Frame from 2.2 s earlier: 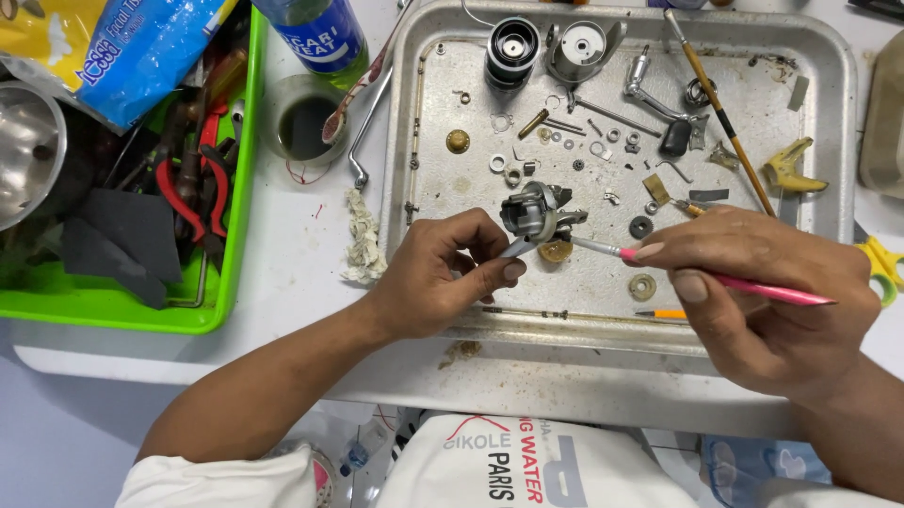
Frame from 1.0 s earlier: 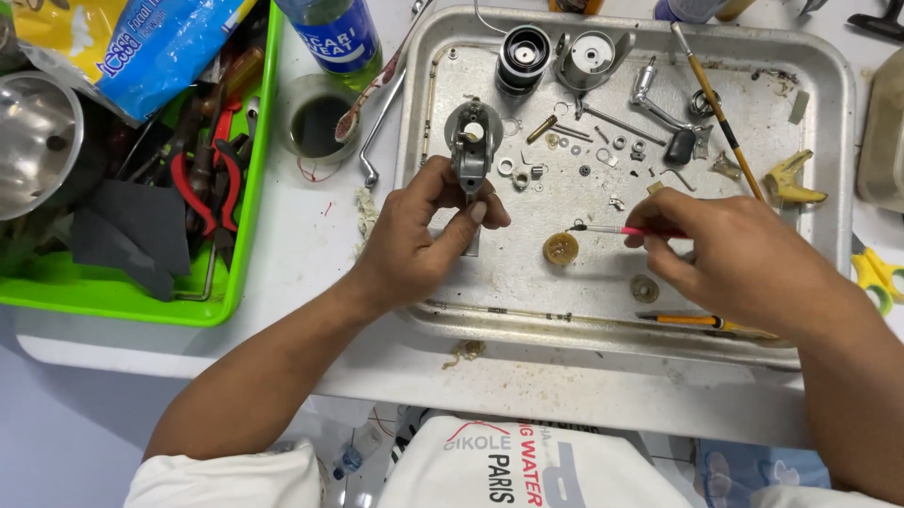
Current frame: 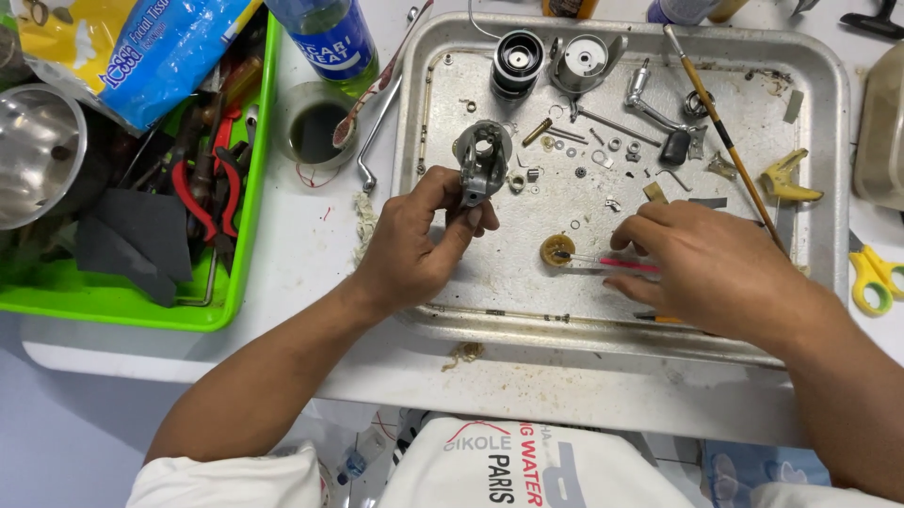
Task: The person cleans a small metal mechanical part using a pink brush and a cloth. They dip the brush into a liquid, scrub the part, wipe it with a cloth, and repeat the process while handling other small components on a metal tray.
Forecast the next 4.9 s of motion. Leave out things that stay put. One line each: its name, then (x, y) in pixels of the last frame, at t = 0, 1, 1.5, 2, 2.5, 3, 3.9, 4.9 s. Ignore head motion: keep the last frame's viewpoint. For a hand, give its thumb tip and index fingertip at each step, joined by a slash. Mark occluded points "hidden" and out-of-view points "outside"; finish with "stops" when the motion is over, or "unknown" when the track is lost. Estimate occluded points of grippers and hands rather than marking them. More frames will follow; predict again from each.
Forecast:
grey metal fishing reel body: (482, 159) (488, 162) (507, 175) (532, 215) (554, 221) (556, 208) (500, 159) (514, 208)
left hand: (477, 217)/(482, 200) (476, 215)/(474, 205) (494, 221)/(487, 212) (494, 241)/(507, 227) (523, 257)/(525, 235) (522, 243)/(535, 226) (468, 197)/(479, 183) (479, 229)/(481, 208)
right hand: (610, 285)/(624, 248) (745, 118)/(730, 109) (700, 124)/(708, 122) (696, 126)/(701, 126) (716, 112)/(723, 112) (684, 140)/(691, 142) (710, 121)/(710, 128) (625, 204)/(628, 189)

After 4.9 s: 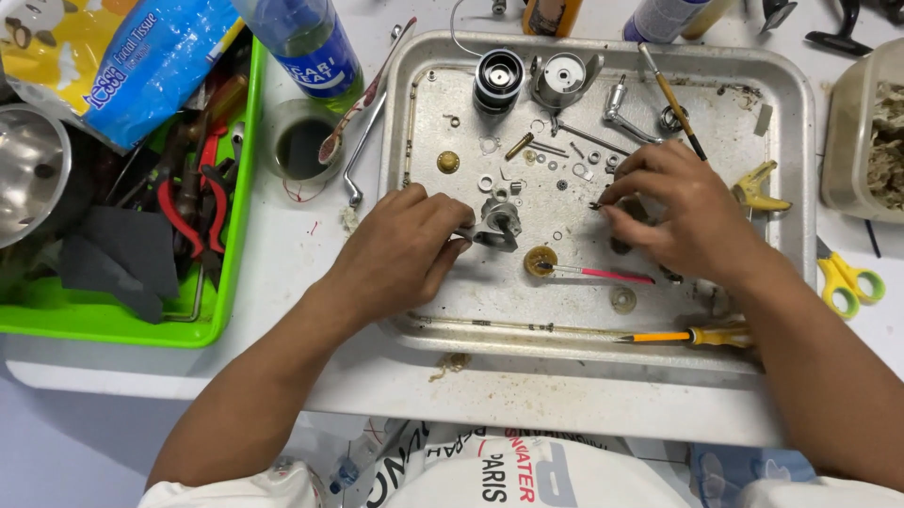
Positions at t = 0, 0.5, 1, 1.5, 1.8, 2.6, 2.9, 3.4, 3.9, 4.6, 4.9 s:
small dark metal reel part: hidden (627, 202) (628, 201) hidden hidden (604, 231) (589, 244) (585, 245) (558, 265) (524, 230) (344, 132)
crumpled stained wiping tissue: (710, 295) (710, 295) (710, 295) (724, 303) (740, 299) (548, 252) (545, 238) (546, 265) (518, 317) (497, 284) (334, 200)
left hand: (465, 246)/(466, 226) (462, 260)/(469, 242) (469, 281)/(471, 242) (476, 262)/(476, 229) (484, 260)/(483, 241) (534, 264)/(531, 243) (521, 253)/(515, 221) (524, 264)/(535, 239) (539, 270)/(537, 266) (514, 247)/(516, 234) (337, 146)/(332, 141)
right hand: (605, 219)/(608, 204) (641, 208)/(633, 206) (644, 205)/(633, 206) (752, 316)/(735, 309) (762, 321)/(742, 307) (613, 239)/(604, 236) (600, 255)/(593, 248) (596, 252)/(590, 254) (573, 268)/(562, 277) (558, 247)/(548, 239) (544, 211)/(549, 194)

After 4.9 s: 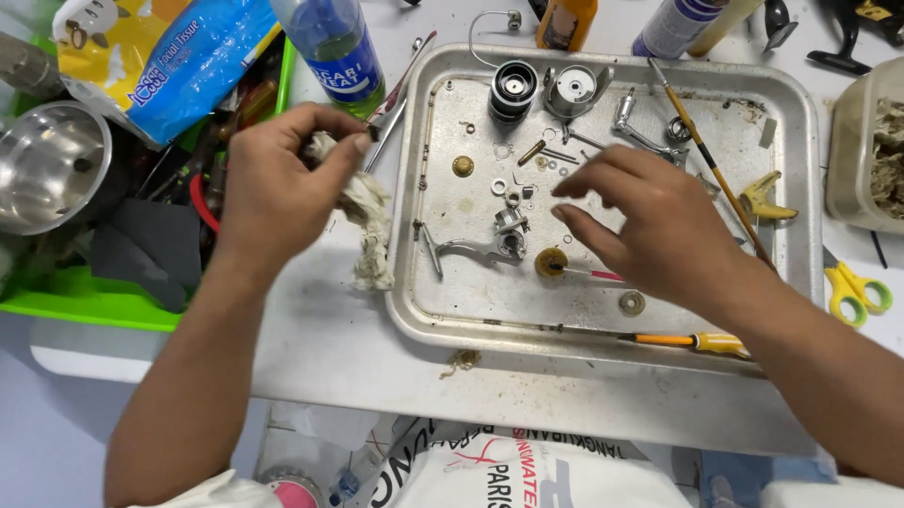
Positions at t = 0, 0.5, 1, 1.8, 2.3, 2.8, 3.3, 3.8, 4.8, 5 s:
crumpled stained wiping tissue: (359, 198) (305, 167) (317, 182) (294, 170) (283, 168) (283, 167) (279, 163) (266, 167) (302, 160) (296, 165)
red and white toothbrush: (394, 92) (379, 108) (373, 115) (357, 115) (338, 137) (325, 143) (336, 132) (368, 87) (349, 120) (347, 117)
left hand: (366, 145)/(361, 141) (316, 137)/(298, 137) (308, 146)/(309, 135) (306, 140)/(286, 144) (295, 135)/(286, 134) (303, 142)/(305, 136) (301, 138)/(306, 138) (291, 145)/(293, 137) (299, 152)/(307, 141) (296, 159)/(306, 144)
right hand: (560, 212)/(564, 195) (393, 96)/(409, 89) (387, 98)/(413, 105) (377, 104)/(380, 88) (365, 125)/(386, 125) (363, 118)/(355, 113) (375, 116)/(355, 103) (409, 62)/(394, 62) (385, 125)/(392, 140) (383, 111)/(399, 125)

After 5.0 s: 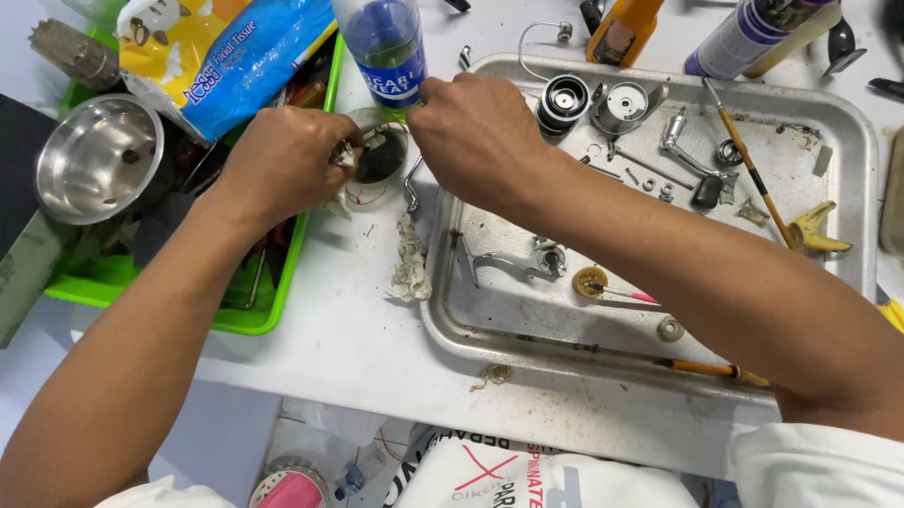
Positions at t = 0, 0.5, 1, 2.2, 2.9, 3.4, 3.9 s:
crumpled stained wiping tissue: (342, 169) (331, 166) (326, 170) (348, 161) (335, 163) (322, 150) (333, 150)
red and white toothbrush: (400, 126) (391, 136) (395, 134) (408, 127) (420, 124) (397, 141) (470, 94)
left hand: (339, 162)/(350, 147) (339, 152)/(353, 143) (345, 150)/(353, 141) (340, 151)/(351, 146) (348, 151)/(357, 139) (346, 136)/(347, 134) (333, 145)/(343, 135)
right hand: (432, 119)/(447, 134) (410, 109)/(407, 105) (414, 107)/(410, 99) (440, 131)/(459, 153) (446, 105)/(434, 106) (412, 120)/(415, 112) (501, 74)/(496, 78)

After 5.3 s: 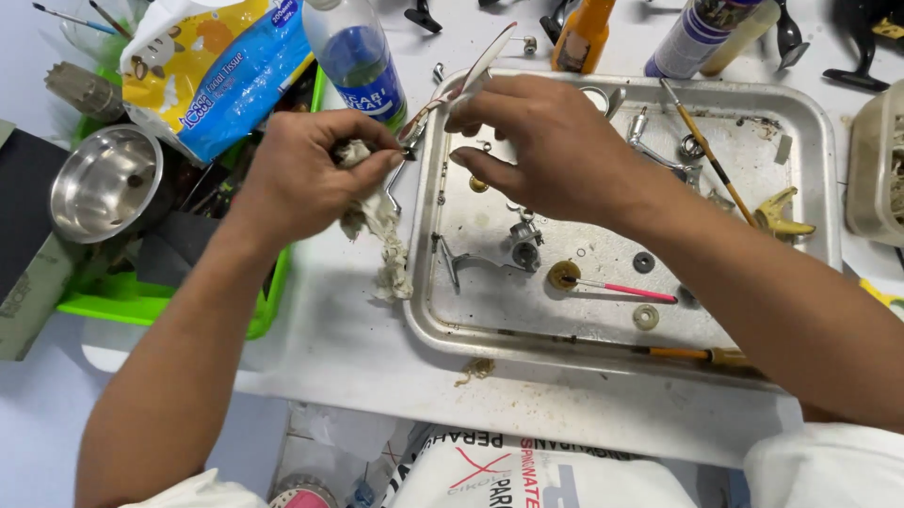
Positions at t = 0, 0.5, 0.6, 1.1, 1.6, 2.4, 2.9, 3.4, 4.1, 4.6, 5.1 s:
small dark metal reel part: (407, 152) (596, 204) (603, 220) (600, 260) (588, 270) hidden hidden hidden hidden hidden hidden
crumpled stained wiping tissue: (371, 212) (557, 259) (562, 269) (556, 299) (574, 264) (592, 242) (589, 248) (591, 257) (604, 248) (594, 249) (592, 250)
left hand: (397, 162)/(396, 153) (589, 209)/(585, 211) (591, 226)/(590, 224) (582, 261)/(585, 252) (581, 241)/(578, 223) (556, 246)/(570, 192) (566, 243)/(562, 222) (576, 263)/(569, 246) (577, 253)/(582, 238) (571, 252)/(572, 248) (571, 248)/(578, 229)
right hand: (455, 156)/(452, 128) (602, 222)/(604, 213) (608, 237)/(610, 227) (600, 269)/(609, 257) (597, 277)/(600, 270) (614, 248)/(623, 242) (607, 268)/(627, 216) (593, 280)/(611, 244) (601, 253)/(619, 260) (590, 256)/(601, 256) (609, 246)/(596, 241)

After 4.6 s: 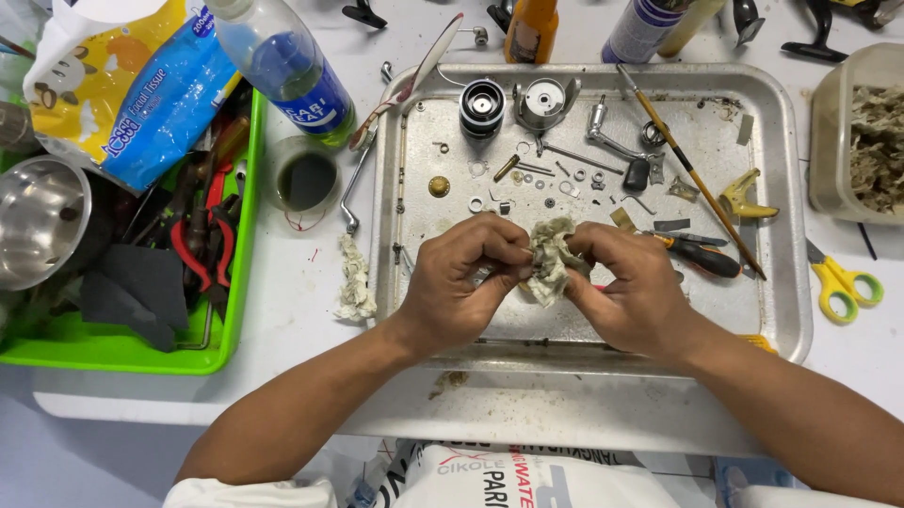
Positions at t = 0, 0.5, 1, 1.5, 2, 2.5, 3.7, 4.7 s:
crumpled stained wiping tissue: (549, 258) (548, 259) (549, 269) (545, 264) (553, 260) (555, 261) (549, 268) (506, 214)
left hand: (526, 263)/(526, 259) (527, 258)/(532, 238) (529, 262)/(541, 260) (517, 258)/(534, 254) (529, 259)/(537, 251) (534, 264)/(542, 260) (531, 269)/(539, 275) (487, 223)/(497, 218)
right hand: (547, 265)/(558, 263) (565, 254)/(553, 248) (567, 264)/(554, 256) (559, 269)/(557, 248) (556, 262)/(559, 253) (556, 261)/(552, 255) (558, 266)/(550, 264) (571, 313)/(548, 266)

